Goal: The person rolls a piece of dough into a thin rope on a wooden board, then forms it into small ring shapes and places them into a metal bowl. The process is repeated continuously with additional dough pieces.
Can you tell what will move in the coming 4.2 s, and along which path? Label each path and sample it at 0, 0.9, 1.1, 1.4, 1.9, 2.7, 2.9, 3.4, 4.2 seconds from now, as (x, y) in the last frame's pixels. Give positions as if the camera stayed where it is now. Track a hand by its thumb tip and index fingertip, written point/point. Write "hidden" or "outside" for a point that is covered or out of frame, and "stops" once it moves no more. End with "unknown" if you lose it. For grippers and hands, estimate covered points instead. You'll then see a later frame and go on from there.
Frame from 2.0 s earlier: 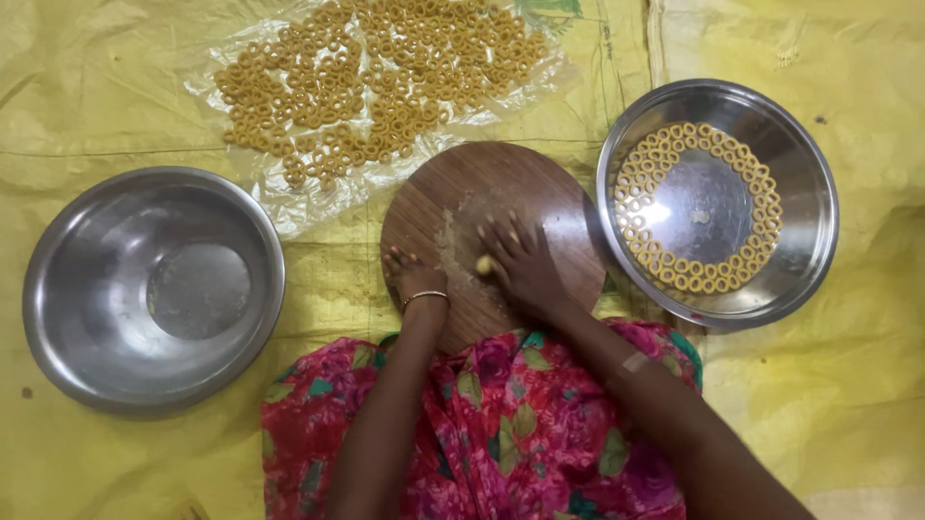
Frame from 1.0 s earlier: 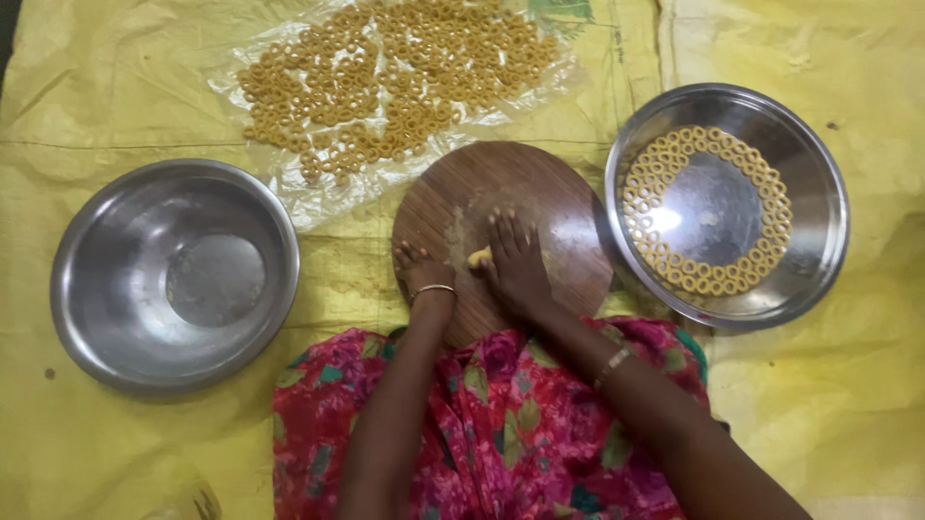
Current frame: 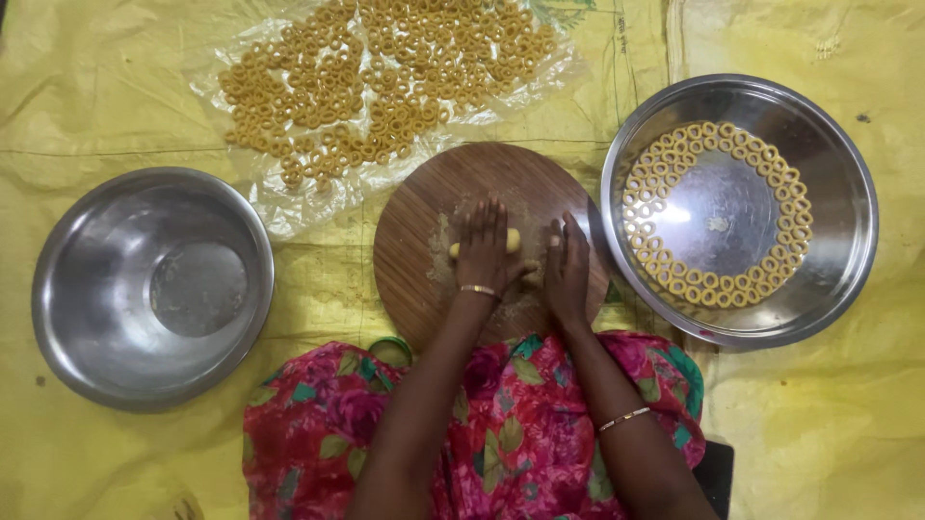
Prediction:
piece of yellow dough: (484, 244) (499, 240) (497, 242) (497, 262) (494, 245) (493, 251) (495, 238) (494, 235) (490, 218)
left hand: (525, 260)/(498, 203) (550, 248)/(529, 213) (549, 259)/(533, 215) (542, 305)/(527, 256) (538, 267)/(523, 217) (547, 300)/(536, 244) (548, 255)/(537, 205) (539, 241)/(527, 198) (541, 218)/(503, 166)
right hand: (555, 240)/(566, 215) (579, 240)/(572, 220) (578, 240)/(571, 219) (569, 243)/(564, 222) (570, 239)/(565, 217) (585, 240)/(582, 217) (582, 239)/(581, 217) (574, 240)/(579, 217) (568, 239)/(572, 214)

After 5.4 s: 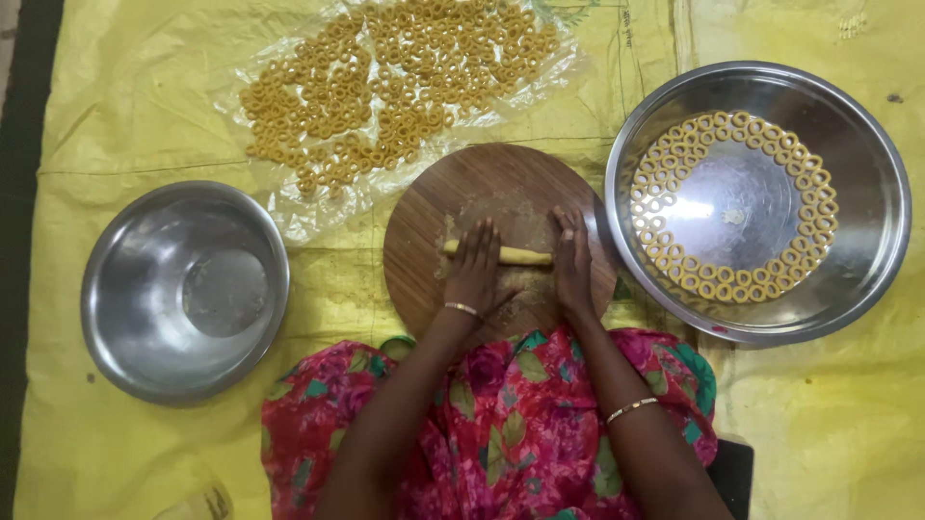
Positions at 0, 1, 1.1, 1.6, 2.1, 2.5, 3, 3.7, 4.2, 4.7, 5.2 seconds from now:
piece of yellow dough: (500, 254) (495, 254) (494, 255) (493, 232) (489, 244) (491, 235) (493, 224) (489, 250) (486, 244) (498, 208) (484, 246)
left hand: (521, 289)/(493, 227) (501, 296)/(472, 240) (497, 311)/(470, 256) (496, 250)/(457, 201) (487, 296)/(447, 240) (480, 287)/(450, 242) (485, 240)/(455, 196) (472, 274)/(451, 235) (488, 265)/(470, 242) (532, 211)/(493, 162) (502, 288)/(478, 241)
right hand: (567, 229)/(574, 205) (559, 233)/(566, 208) (556, 235)/(567, 210) (558, 232)/(563, 206) (544, 240)/(552, 214) (547, 238)/(553, 212) (542, 238)/(551, 210) (539, 243)/(552, 213) stops

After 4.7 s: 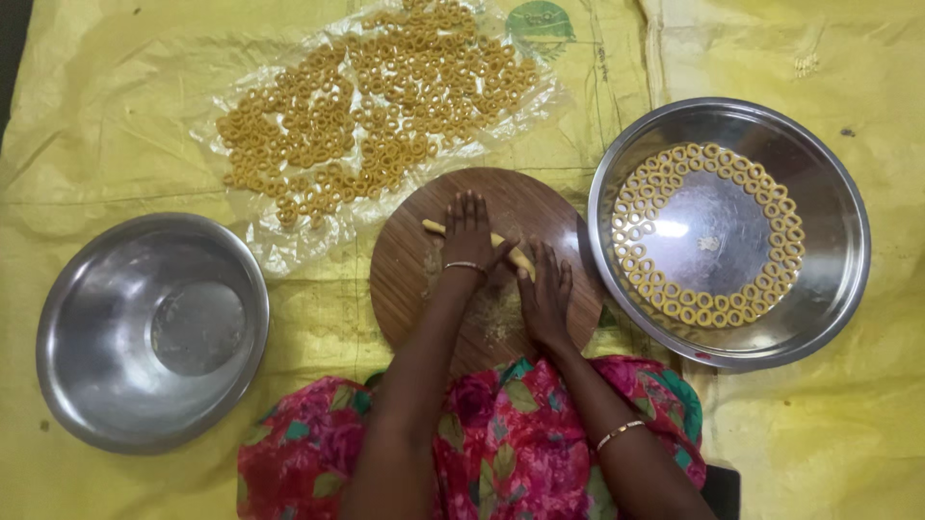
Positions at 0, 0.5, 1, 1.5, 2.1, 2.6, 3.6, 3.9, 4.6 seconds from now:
piece of yellow dough: (483, 238) (470, 277) (481, 234) (473, 268) (481, 234) (480, 252) (485, 244) (483, 257) (485, 244)
left hand: (517, 241)/(477, 194) (489, 318)/(464, 272) (524, 246)/(488, 201) (500, 320)/(476, 269) (539, 259)/(505, 204) (531, 303)/(499, 245) (555, 278)/(528, 222) (542, 301)/(525, 242) (534, 288)/(529, 222)
right hand: (522, 273)/(536, 242) (523, 275)/(537, 242) (533, 269)/(550, 238) (536, 268)/(555, 236) (556, 262)/(573, 235) (567, 258)/(581, 235) stops

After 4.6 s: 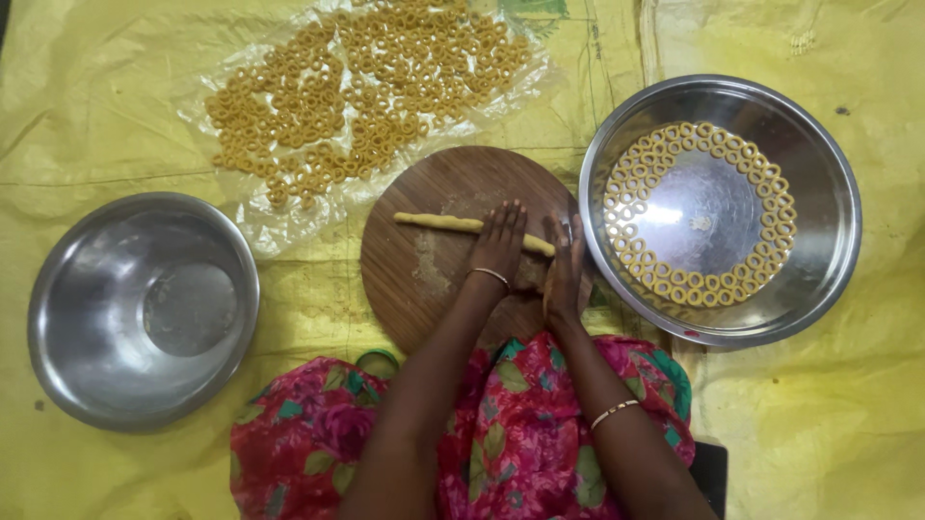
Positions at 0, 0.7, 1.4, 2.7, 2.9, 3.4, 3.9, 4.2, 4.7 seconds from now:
piece of yellow dough: (477, 227) (472, 240) (470, 258) (476, 235) (475, 244) (467, 253) (466, 262) (466, 260) (465, 252)
left hand: (526, 271)/(521, 204) (540, 300)/(532, 250) (520, 328)/(505, 268) (500, 244)/(471, 197) (490, 272)/(462, 224) (471, 263)/(442, 218) (456, 288)/(436, 245) (445, 281)/(422, 235) (458, 260)/(430, 215)

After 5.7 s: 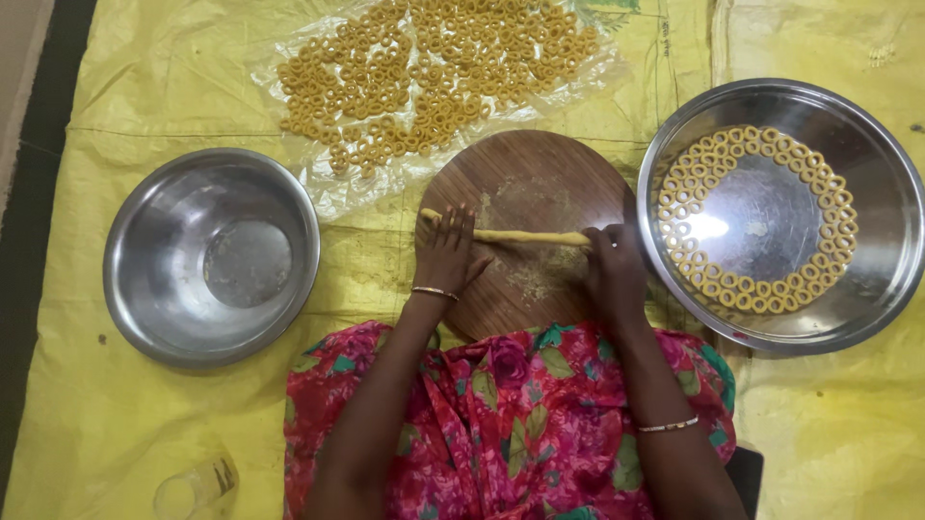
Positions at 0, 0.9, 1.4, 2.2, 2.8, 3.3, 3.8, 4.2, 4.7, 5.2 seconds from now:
piece of yellow dough: (513, 235) (539, 228) (541, 210) (540, 211) (536, 222) (534, 215) (534, 213) (534, 216) (535, 215) (530, 239)
left hand: (489, 259)/(469, 211) (489, 244)/(480, 205) (517, 226)/(488, 180) (507, 202)/(471, 161) (481, 247)/(450, 206) (485, 220)/(454, 181) (511, 221)/(479, 179) (503, 250)/(479, 205) (533, 217)/(505, 175) (513, 271)/(497, 226)
right hand: (590, 253)/(588, 232) (611, 255)/(613, 230) (580, 241)/(603, 210) (578, 241)/(600, 212) (576, 243)/(600, 213) (576, 241)/(599, 210) (576, 242)/(598, 212) (575, 244)/(598, 214) (584, 238)/(590, 232) (573, 247)/(588, 220)

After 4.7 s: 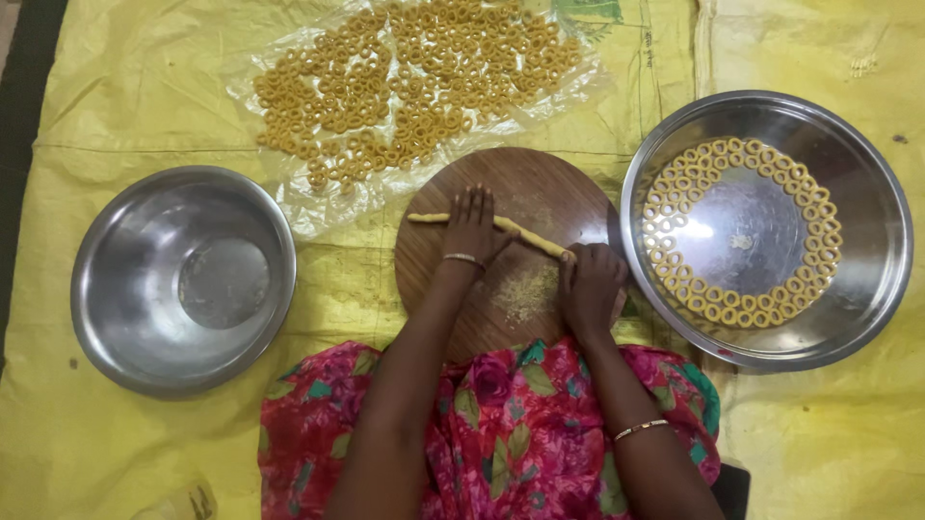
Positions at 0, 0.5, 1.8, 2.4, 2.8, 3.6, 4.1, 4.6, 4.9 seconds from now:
piece of yellow dough: (517, 231) (512, 256) (513, 232) (510, 258) (515, 237) (514, 241) (511, 257) (545, 243) (516, 239)
left hand: (516, 232)/(487, 189) (496, 288)/(480, 242) (556, 257)/(534, 209) (542, 306)/(527, 256) (565, 261)/(547, 214) (556, 272)/(542, 226) (517, 264)/(521, 242) (534, 251)/(534, 231) (494, 238)/(493, 216)
right hand: (566, 255)/(572, 250) (555, 265)/(570, 237) (564, 255)/(580, 230) (575, 256)/(589, 230) (578, 251)/(590, 225) (570, 253)/(588, 227) (572, 285)/(570, 263) (579, 277)/(583, 264) (552, 261)/(549, 245)

